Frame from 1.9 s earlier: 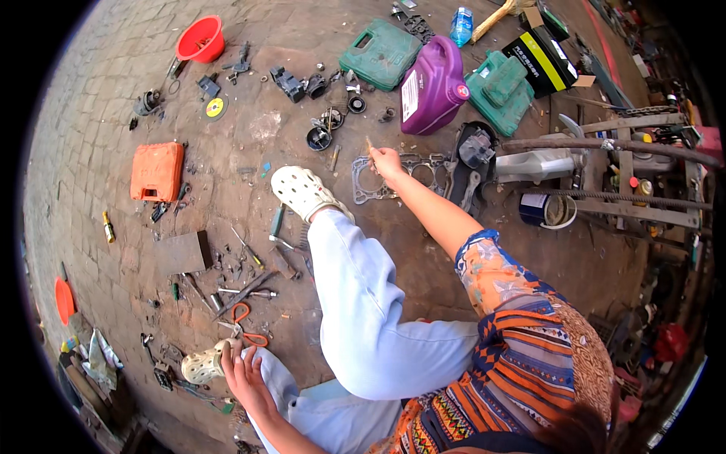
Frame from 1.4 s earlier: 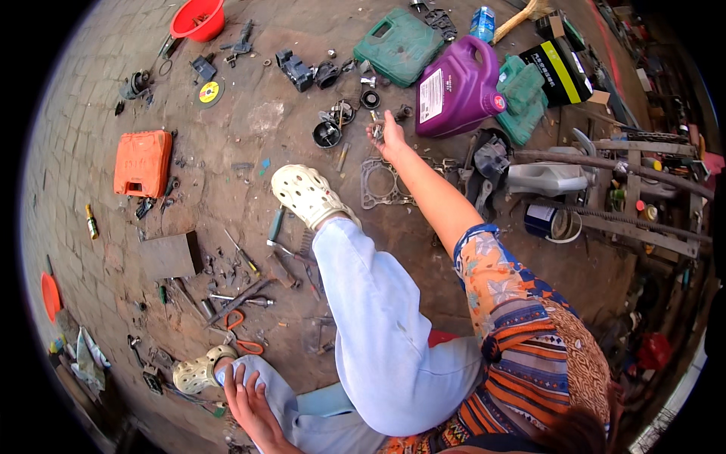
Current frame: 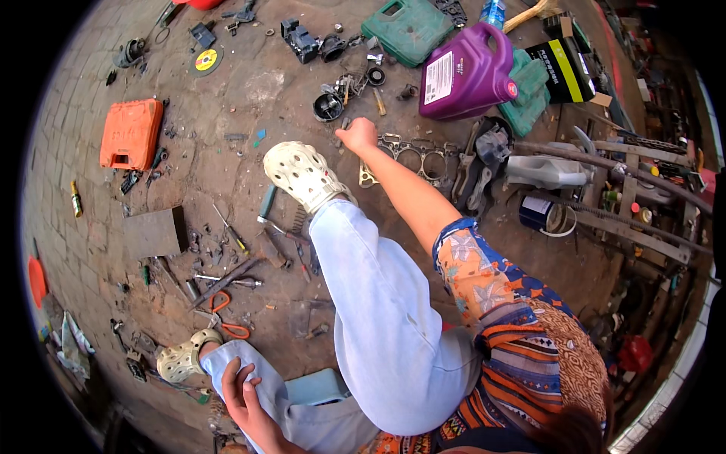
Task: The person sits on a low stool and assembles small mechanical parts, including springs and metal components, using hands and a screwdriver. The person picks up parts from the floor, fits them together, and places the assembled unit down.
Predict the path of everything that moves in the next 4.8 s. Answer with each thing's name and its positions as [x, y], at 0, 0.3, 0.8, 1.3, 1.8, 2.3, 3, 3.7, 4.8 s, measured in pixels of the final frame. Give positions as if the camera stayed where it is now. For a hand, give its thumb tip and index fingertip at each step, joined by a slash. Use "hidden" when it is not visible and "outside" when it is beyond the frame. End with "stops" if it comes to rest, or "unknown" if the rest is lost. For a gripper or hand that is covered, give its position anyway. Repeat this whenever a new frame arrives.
black plastic thermostat housing: hidden hidden hidden hidden hidden hidden [327, 266] [334, 296] [371, 437]
brass thermostat pin: [343, 128] [372, 109] [374, 94] [373, 98] [364, 96] [361, 95] hidden hidden hidden
left hand: [245, 382]/[236, 362] [253, 383]/[243, 364] [257, 378]/[247, 360] [261, 381]/[249, 364] [264, 383]/[253, 366] [272, 388]/[256, 370] [288, 415]/[265, 401] [284, 402]/[264, 391] outside/[336, 453]
right hand: [340, 131]/[351, 136] [365, 111]/[378, 113] [366, 100]/[387, 93] [365, 106]/[383, 101] [363, 92]/[364, 97] [357, 107]/[380, 87] [292, 215]/[276, 202] [351, 288]/[341, 286] [395, 399]/[386, 398]

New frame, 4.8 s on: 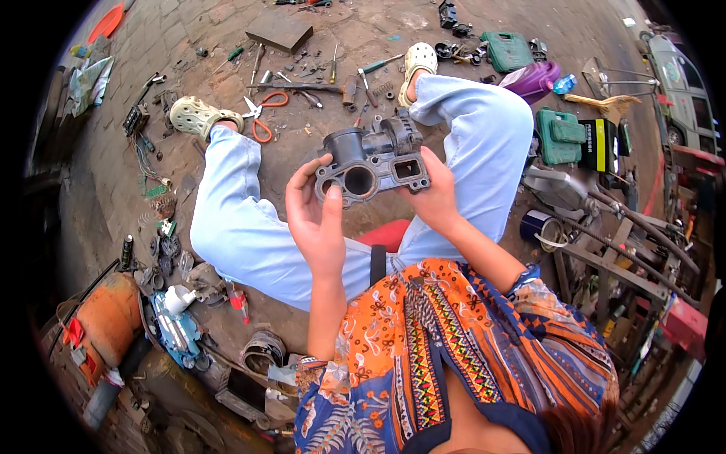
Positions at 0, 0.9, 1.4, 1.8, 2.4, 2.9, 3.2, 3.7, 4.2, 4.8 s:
black plastic thermostat housing: [372, 159] [362, 165] [376, 164] [362, 170] [362, 181] [368, 195] [366, 198] [365, 194] [362, 197] [354, 185]
left hand: [333, 187]/[316, 161] [338, 207]/[301, 173] [345, 200]/[325, 173] [370, 210]/[329, 172] [372, 214]/[317, 174] [371, 216]/[312, 188] [369, 215]/[312, 186] [375, 219]/[328, 183] [366, 213]/[321, 189] [373, 223]/[314, 183]
right hand: [395, 185]/[400, 157] [391, 178]/[391, 146] [406, 140]/[400, 143] [399, 183]/[399, 166] [395, 197]/[398, 165] [394, 220]/[396, 176] [393, 221]/[397, 186] [389, 216]/[397, 185] [394, 222]/[391, 176] [408, 163]/[400, 170]

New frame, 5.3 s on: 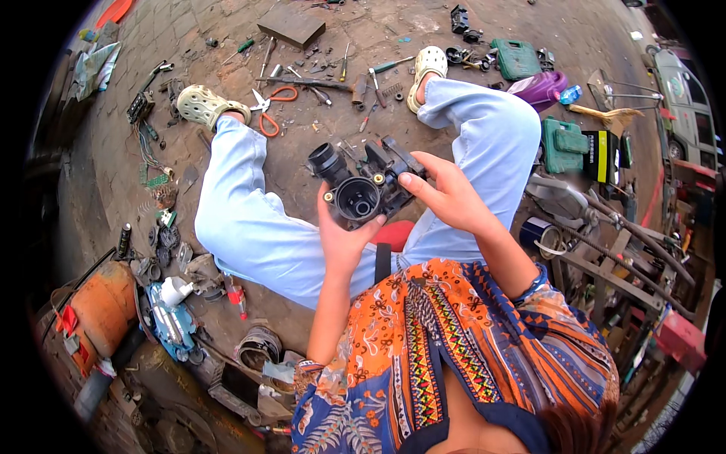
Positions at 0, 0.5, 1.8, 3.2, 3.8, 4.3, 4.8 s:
black plastic thermostat housing: [363, 182] [374, 192] [355, 194] [372, 150] [369, 131] [383, 84] [406, 1]
left hand: [383, 218]/[330, 178] [340, 201]/[360, 187] [307, 198]/[344, 177] [349, 181]/[337, 176] [348, 170]/[330, 153] [361, 132]/[346, 102] [381, 92]/[385, 40]
right hand: [404, 175]/[407, 169] [413, 165]/[400, 158] [405, 203]/[388, 157] [405, 150]/[389, 155] [389, 142]/[384, 143] [372, 94]/[354, 105] [398, 13]/[387, 20]

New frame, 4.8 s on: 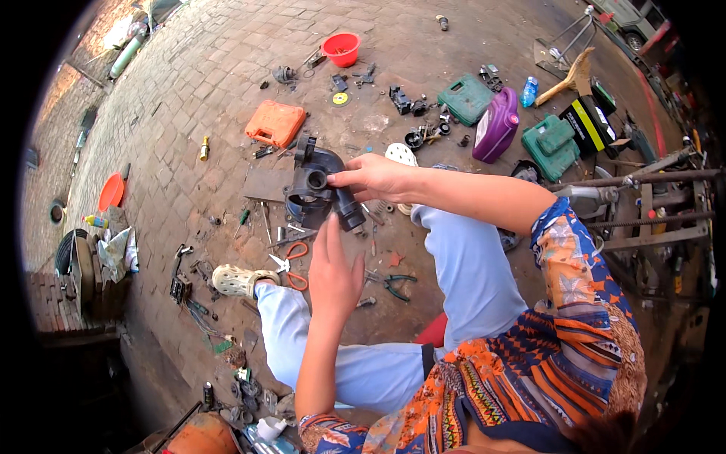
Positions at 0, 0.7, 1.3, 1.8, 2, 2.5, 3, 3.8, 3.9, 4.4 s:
black plastic thermostat housing: [321, 185] [373, 135] [367, 77] [367, 77] [367, 77] [367, 77] [367, 77] hidden hidden hidden
metal coil spring: [380, 204] [380, 204] [380, 204] [380, 204] [380, 204] [377, 208] [325, 147] [438, 130] [435, 130] [417, 120]
left hand: [357, 254]/[332, 217] [324, 300]/[309, 275] [329, 305]/[315, 277] [328, 310]/[315, 283] [326, 310]/[313, 283] [323, 317]/[309, 291] [326, 307]/[313, 284] [327, 309]/[317, 287] [327, 302]/[317, 281] [333, 305]/[323, 281]
right hand: [330, 178]/[329, 181] [381, 136]/[381, 138] [368, 113]/[371, 119] [369, 188]/[368, 182] [378, 201]/[377, 194] [382, 202]/[381, 203] [324, 138]/[323, 147] [441, 132]/[445, 127] [439, 135]/[443, 129] [426, 125]/[423, 116]

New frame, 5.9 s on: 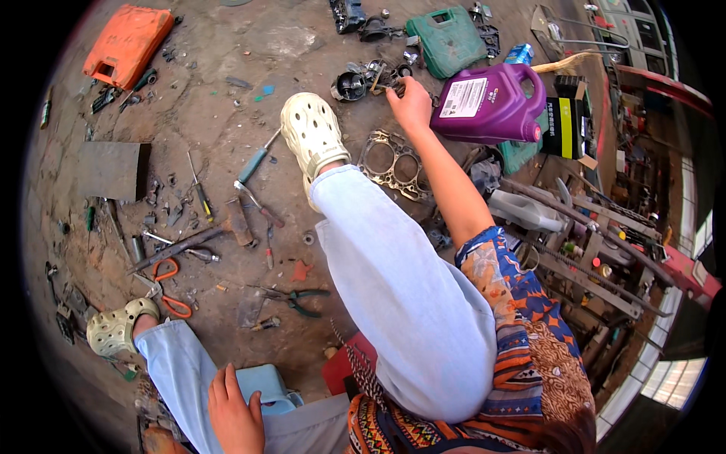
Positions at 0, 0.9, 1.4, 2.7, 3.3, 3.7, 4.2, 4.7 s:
rusty hammer: [198, 238] [198, 238] [198, 238] [198, 238] [198, 238] [198, 238] [207, 225] [240, 250]
small red screwdriver: [269, 253] [269, 253] [269, 253] [269, 253] [269, 253] [276, 239] [273, 203] [254, 152]
right hand: [389, 90]/[401, 82] [395, 82]/[407, 72] [393, 92]/[402, 79] [239, 159]/[220, 139] [276, 238]/[295, 229] [278, 236]/[288, 234] [276, 209]/[286, 202] [249, 157]/[271, 161]

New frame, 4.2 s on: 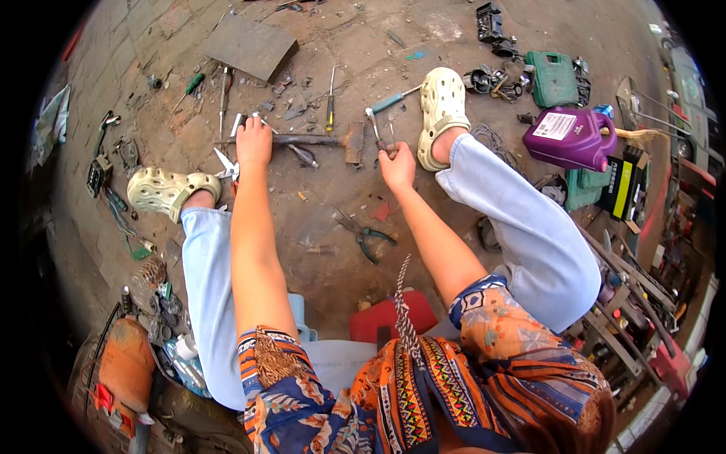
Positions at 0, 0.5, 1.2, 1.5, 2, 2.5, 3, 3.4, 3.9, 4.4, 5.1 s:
rusty hammer: [311, 140] [333, 173] [291, 136] [290, 135] [287, 146] [276, 148] [275, 150] [278, 151] [280, 142] [269, 148] [400, 201]
teal-handled driver: [388, 102] [394, 99] [337, 101] [335, 100] [353, 110] [396, 227] [353, 255] stops
ratchet wrench with dark red handle: [377, 134] [377, 134] hidden hidden hidden hidden [374, 264] stops
small red screwdriver: [392, 141] [392, 96] [331, 97] [328, 96] [346, 105] [387, 219] hidden hidden hidden hidden hidden
small metal ring: [405, 185] [405, 185] [405, 185] [405, 185] [405, 185] [405, 185] [405, 185] [405, 185] [405, 185] [407, 163] hidden
left hand: [266, 141]/[265, 134] [311, 213]/[303, 213] [322, 165]/[321, 180] [321, 161]/[314, 175] [312, 166]/[312, 178] [298, 171]/[297, 181] [296, 173]/[291, 184] [301, 174]/[298, 180] [302, 155]/[290, 171] [290, 166]/[285, 180] [409, 238]/[398, 236]
right hand: [383, 152]/[392, 151] [378, 101]/[391, 114] [330, 115]/[350, 111] [327, 115]/[348, 111] [346, 120]/[354, 125] [386, 236]/[397, 231] [371, 228]/[383, 229] [374, 180]/[374, 181] [395, 195]/[410, 192] [391, 159]/[402, 156] [387, 213]/[396, 213]

